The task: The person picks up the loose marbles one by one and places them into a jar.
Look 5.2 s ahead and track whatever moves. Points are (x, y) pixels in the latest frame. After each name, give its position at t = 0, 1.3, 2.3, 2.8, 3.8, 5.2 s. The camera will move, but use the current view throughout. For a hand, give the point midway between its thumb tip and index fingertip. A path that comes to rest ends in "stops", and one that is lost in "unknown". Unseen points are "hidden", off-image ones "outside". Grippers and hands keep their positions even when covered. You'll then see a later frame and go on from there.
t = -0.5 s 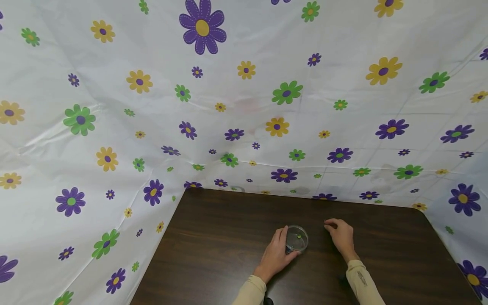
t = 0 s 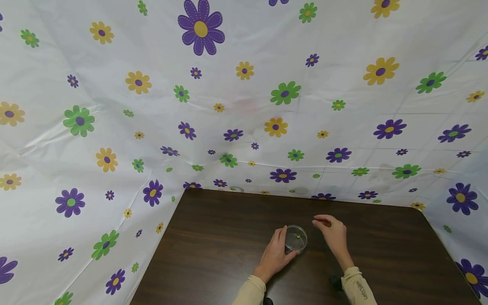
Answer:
small glass marble: (313, 219) (298, 232) (296, 232) hidden hidden hidden
right hand: (318, 220) (302, 234) (301, 235) (306, 232) (311, 232) (326, 222)

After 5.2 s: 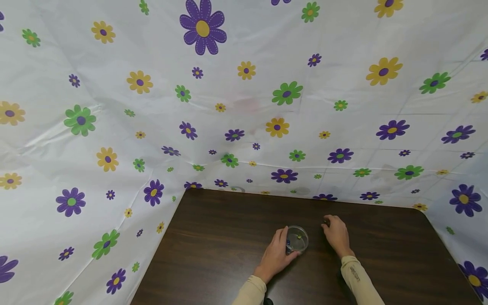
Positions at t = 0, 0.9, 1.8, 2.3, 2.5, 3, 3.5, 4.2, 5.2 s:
small glass marble: (325, 220) (325, 220) (320, 226) (316, 223) (315, 223) (304, 227) (299, 231) stops
right hand: (328, 223) (327, 223) (326, 229) (321, 226) (320, 225) (309, 229) (304, 232) stops

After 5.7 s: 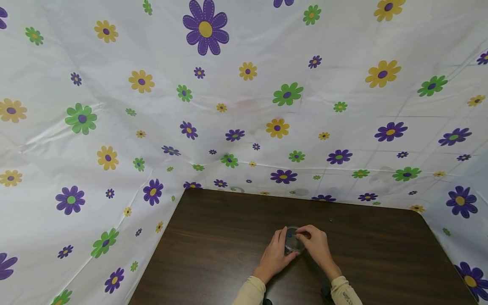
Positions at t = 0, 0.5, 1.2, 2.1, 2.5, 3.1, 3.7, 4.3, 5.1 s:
small glass marble: (331, 220) (331, 220) (331, 220) (331, 220) (331, 220) (328, 223) (314, 224) (299, 227) (298, 232)
right hand: (301, 235) (315, 228) (330, 224) (335, 221) (334, 221) (332, 226) (319, 227) (304, 230) (301, 235)

